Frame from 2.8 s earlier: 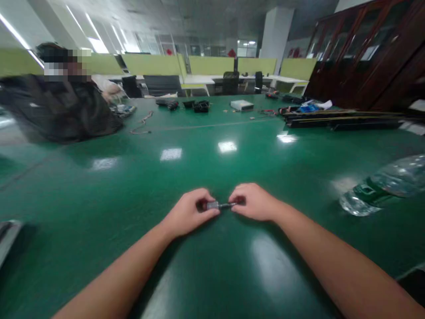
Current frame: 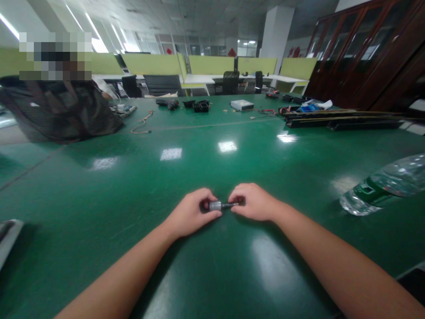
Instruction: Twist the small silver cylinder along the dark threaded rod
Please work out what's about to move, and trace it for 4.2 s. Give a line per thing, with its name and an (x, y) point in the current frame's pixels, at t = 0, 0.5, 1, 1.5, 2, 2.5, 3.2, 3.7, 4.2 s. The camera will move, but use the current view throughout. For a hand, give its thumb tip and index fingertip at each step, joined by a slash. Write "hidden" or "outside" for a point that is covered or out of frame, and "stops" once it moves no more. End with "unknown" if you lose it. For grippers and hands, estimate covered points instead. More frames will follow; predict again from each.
small dark cap: (238, 203) (249, 196) (232, 202) (230, 205) (231, 204) (237, 204) (242, 201) (245, 199) (232, 206)
right hand: (233, 209)/(230, 207) (245, 204)/(243, 200) (228, 210)/(223, 204) (225, 209)/(220, 207) (227, 209)/(222, 207) (232, 209)/(227, 206) (236, 209)/(234, 206) (238, 207)/(234, 203) (227, 211)/(223, 208)

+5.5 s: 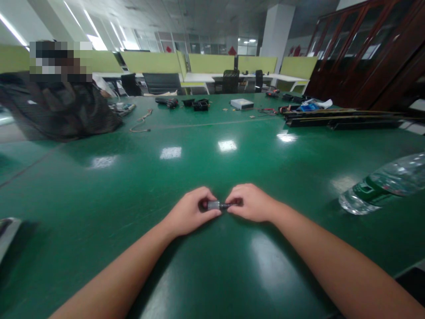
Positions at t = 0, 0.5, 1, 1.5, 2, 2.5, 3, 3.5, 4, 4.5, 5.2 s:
small dark cap: (235, 204) (238, 203) (239, 203) (242, 201) (237, 200) (230, 205) (229, 204) (238, 203) (246, 199) (233, 203) (230, 206)
right hand: (229, 210)/(226, 208) (234, 208)/(230, 206) (234, 208)/(230, 206) (238, 208)/(234, 206) (230, 209)/(228, 202) (225, 211)/(221, 207) (225, 211)/(222, 208) (233, 210)/(230, 207) (241, 207)/(239, 204) (229, 210)/(222, 204) (225, 212)/(221, 208)

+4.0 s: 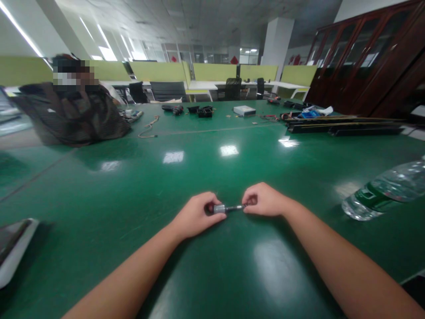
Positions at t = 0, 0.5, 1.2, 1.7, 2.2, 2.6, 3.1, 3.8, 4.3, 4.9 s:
small dark cap: (250, 203) (238, 207) (234, 209) (236, 209) (245, 207) (251, 203) (242, 207) (235, 209) (236, 209) (244, 207)
right hand: (245, 211)/(243, 208) (234, 214)/(226, 207) (230, 216)/(226, 212) (232, 215)/(228, 213) (241, 214)/(239, 212) (246, 212)/(244, 210) (237, 216)/(233, 209) (230, 216)/(227, 214) (231, 215)/(228, 213) (240, 214)/(236, 212)

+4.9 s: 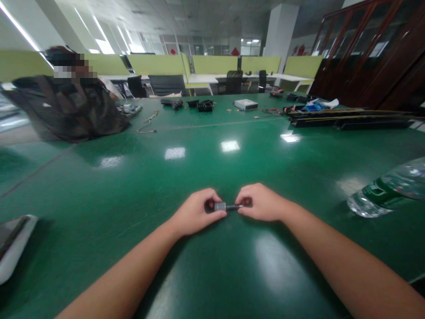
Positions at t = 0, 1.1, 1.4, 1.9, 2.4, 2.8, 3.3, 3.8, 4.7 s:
small dark cap: (245, 204) (236, 206) (236, 205) (240, 205) (241, 205) (242, 204) (242, 205) (254, 201) (239, 204)
right hand: (241, 211)/(237, 209) (230, 213)/(227, 208) (231, 212)/(227, 209) (235, 212)/(232, 208) (235, 213)/(233, 209) (236, 212)/(233, 209) (236, 212)/(233, 209) (249, 211)/(247, 208) (233, 211)/(230, 208)

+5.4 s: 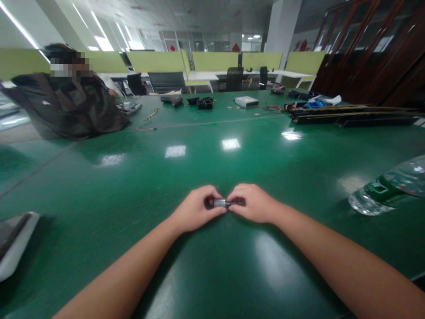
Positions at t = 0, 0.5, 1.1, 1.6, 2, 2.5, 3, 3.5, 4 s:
small dark cap: (236, 202) (240, 202) (244, 201) (251, 197) (252, 197) (244, 200) (236, 202) stops
right hand: (231, 208)/(227, 206) (235, 208)/(231, 206) (240, 208)/(236, 205) (247, 206)/(245, 204) (246, 207)/(245, 203) (240, 207)/(234, 205) (231, 212)/(226, 203) (229, 208)/(227, 205) (233, 208)/(230, 206)

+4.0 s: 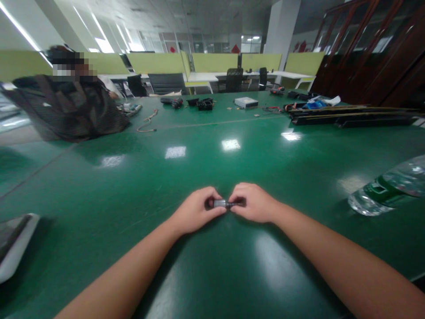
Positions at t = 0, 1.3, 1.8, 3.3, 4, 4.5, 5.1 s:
small dark cap: (237, 203) (237, 202) (235, 204) (243, 202) (248, 198) (235, 203) (236, 204)
right hand: (233, 209)/(230, 207) (231, 209)/(229, 204) (232, 210)/(228, 208) (239, 209)/(236, 206) (242, 207)/(241, 204) (228, 210)/(228, 207) (231, 210)/(228, 209)

